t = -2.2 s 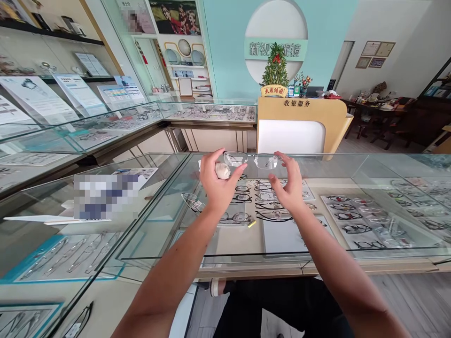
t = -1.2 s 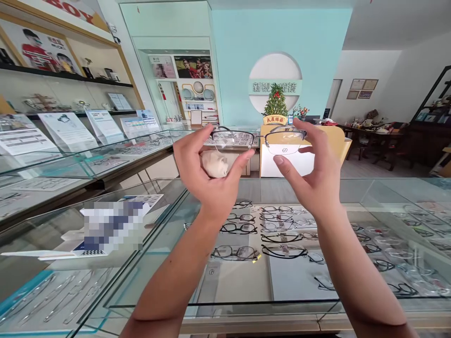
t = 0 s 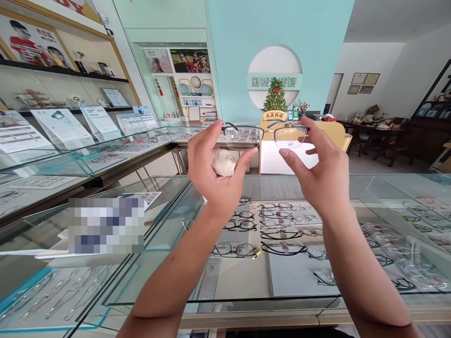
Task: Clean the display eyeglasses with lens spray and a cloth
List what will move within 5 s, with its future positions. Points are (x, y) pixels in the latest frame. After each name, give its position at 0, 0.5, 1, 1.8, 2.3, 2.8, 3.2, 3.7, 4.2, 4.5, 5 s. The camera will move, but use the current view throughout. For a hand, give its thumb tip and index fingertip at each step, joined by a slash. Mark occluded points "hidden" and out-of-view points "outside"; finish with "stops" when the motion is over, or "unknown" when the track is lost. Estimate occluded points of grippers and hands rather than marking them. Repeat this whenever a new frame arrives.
half-rim eyeglasses: (265, 134) (265, 132) (266, 132) (265, 136) (266, 135) (264, 133) (261, 134) (266, 138) (266, 140) (268, 149) (269, 152)
cream cleaning cloth: (224, 162) (224, 158) (224, 158) (225, 163) (226, 161) (227, 157) (224, 159) (228, 158) (231, 158) (241, 162) (246, 165)
left hand: (255, 151)/(220, 123) (252, 147)/(226, 122) (253, 147)/(223, 121) (256, 153)/(219, 125) (257, 154)/(225, 123) (255, 149)/(225, 122) (252, 150)/(217, 123) (255, 152)/(227, 126) (256, 151)/(231, 128) (269, 160)/(253, 133) (275, 167)/(260, 136)
right hand: (282, 152)/(295, 117) (284, 149)/(297, 113) (285, 151)/(298, 112) (282, 151)/(286, 125) (282, 150)/(290, 122) (280, 150)/(294, 116) (284, 148)/(291, 116) (315, 134)/(291, 129) (313, 135)/(292, 128) (297, 143)/(290, 146) (287, 155)/(284, 161)

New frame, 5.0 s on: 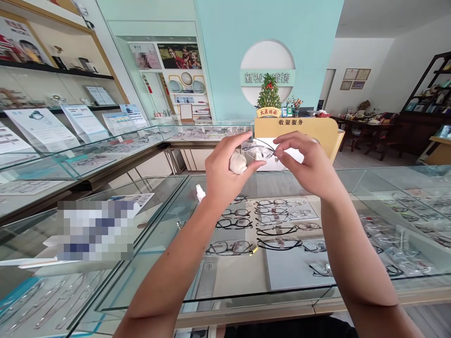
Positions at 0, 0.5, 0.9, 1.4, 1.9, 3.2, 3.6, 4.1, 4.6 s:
half-rim eyeglasses: (261, 150) (263, 153) (269, 139) (257, 142) (252, 165) (236, 236) stops
black round-frame eyeglasses: (233, 223) (233, 223) (233, 223) (233, 223) (233, 223) (233, 223) (240, 224) (238, 223) (254, 195)
cream cleaning cloth: (237, 163) (235, 163) (225, 160) (236, 164) (229, 164) (233, 224) (234, 217) (225, 212) (236, 207)
left hand: (267, 164)/(251, 134) (268, 170)/(251, 136) (252, 148)/(244, 144) (266, 153)/(261, 156) (253, 165)/(250, 169) (229, 235)/(231, 236) (231, 226)/(234, 226) (235, 224)/(234, 223) (254, 195)/(251, 195)
right hand: (278, 153)/(276, 159) (273, 156)/(275, 163) (276, 143)/(277, 151) (266, 151)/(259, 154) (277, 154)/(283, 173) (287, 184)/(302, 195) (287, 185)/(302, 196) (286, 185)/(301, 196) (263, 199)/(263, 201)

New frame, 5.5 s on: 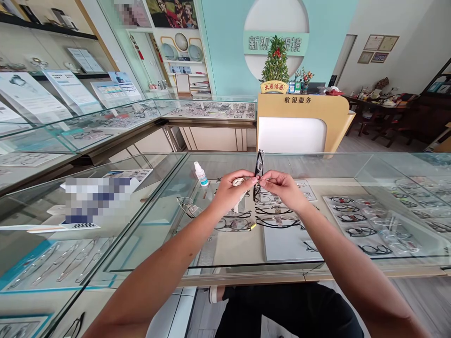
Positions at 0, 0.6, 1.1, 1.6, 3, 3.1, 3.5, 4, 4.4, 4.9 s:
black round-frame eyeglasses: (259, 175) (260, 178) (252, 171) (257, 173) (258, 173) (259, 173) (276, 162) (280, 160) stops
cream cleaning cloth: (238, 185) (239, 189) (233, 183) (238, 184) (241, 185) (241, 185) (244, 186) (271, 205) (270, 202) (272, 207)
left hand: (259, 178)/(257, 178) (259, 180)/(258, 180) (253, 172)/(251, 174) (258, 177)/(254, 178) (259, 179)/(256, 180) (258, 178)/(256, 179) (247, 184)/(247, 170) (268, 194)/(261, 193) (260, 182)/(257, 177) (213, 167)/(197, 150)
right hand: (258, 181)/(262, 184) (260, 186)/(265, 187) (274, 166)/(277, 171) (271, 170)/(281, 169) (253, 187)/(252, 179) (253, 187)/(253, 180) (268, 172)/(268, 167) (274, 168)/(274, 163) stops

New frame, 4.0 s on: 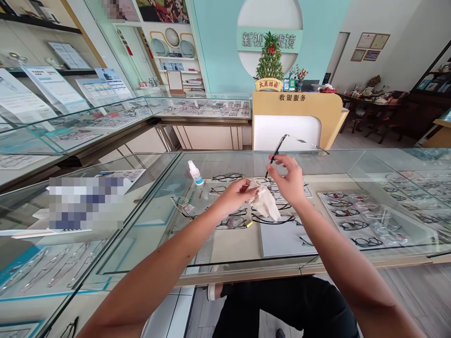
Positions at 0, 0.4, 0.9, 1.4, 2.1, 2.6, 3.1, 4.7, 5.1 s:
black round-frame eyeglasses: (273, 157) (274, 157) (273, 157) (273, 156) (270, 157) (257, 170) (250, 175) (264, 161) (264, 160)
small white spray bottle: (195, 173) (195, 173) (195, 173) (195, 173) (223, 167) (228, 170) (231, 175) (205, 167) (203, 174)
left hand: (263, 191)/(256, 191) (255, 180)/(252, 175) (208, 166)/(190, 149) (201, 177)/(192, 170) (229, 158)/(225, 161) (224, 154)/(237, 167) (235, 160)/(237, 177) (210, 168)/(208, 165) (206, 174)/(202, 170)
right hand: (268, 166)/(269, 160) (268, 166)/(268, 161) (268, 165)/(267, 161) (268, 165)/(266, 160) (266, 166)/(263, 164) (256, 176)/(250, 176) (251, 183)/(244, 185) (265, 166)/(257, 164) (266, 165)/(257, 164)

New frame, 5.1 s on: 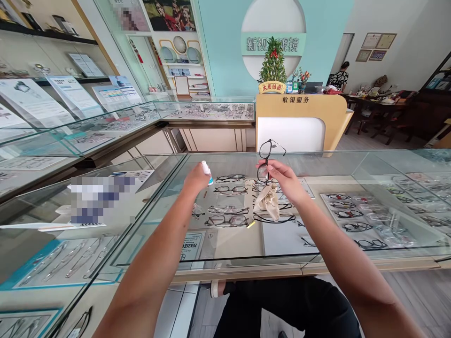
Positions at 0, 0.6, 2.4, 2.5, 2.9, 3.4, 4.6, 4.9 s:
cream cleaning cloth: (267, 201) (267, 201) hidden (247, 180) (250, 187) (255, 190) stops
left hand: (210, 174)/(206, 171) (213, 167)/(195, 153) unknown

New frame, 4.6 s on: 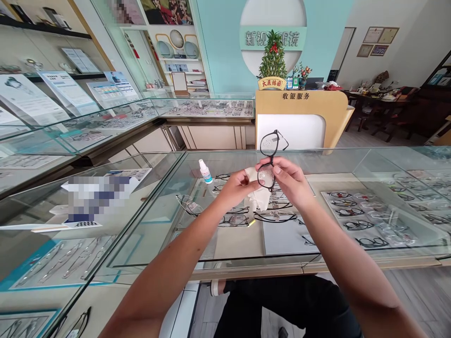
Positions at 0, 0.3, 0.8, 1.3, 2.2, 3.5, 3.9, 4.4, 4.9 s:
black round-frame eyeglasses: (268, 161) (267, 161) (259, 170) (258, 172) (253, 176) (253, 178) (253, 178) (252, 179) (256, 179)
cream cleaning cloth: (257, 191) (257, 192) (239, 169) (245, 164) (252, 168) (250, 168) (250, 169) (248, 170) (250, 172)
left hand: (266, 183)/(261, 180) (264, 179)/(260, 181) (237, 161)/(230, 164) (246, 164)/(237, 166) (250, 164)/(248, 173) (248, 164)/(249, 171) (256, 172)/(252, 170) (245, 162)/(245, 176) (257, 176)/(253, 176)
right hand: (273, 167)/(261, 165) (272, 170)/(259, 166) (261, 175)/(252, 179) (256, 171)/(252, 182) (254, 178)/(247, 187) (253, 177)/(250, 191) (254, 177)/(250, 192) (251, 179)/(248, 194) (257, 175)/(254, 189)

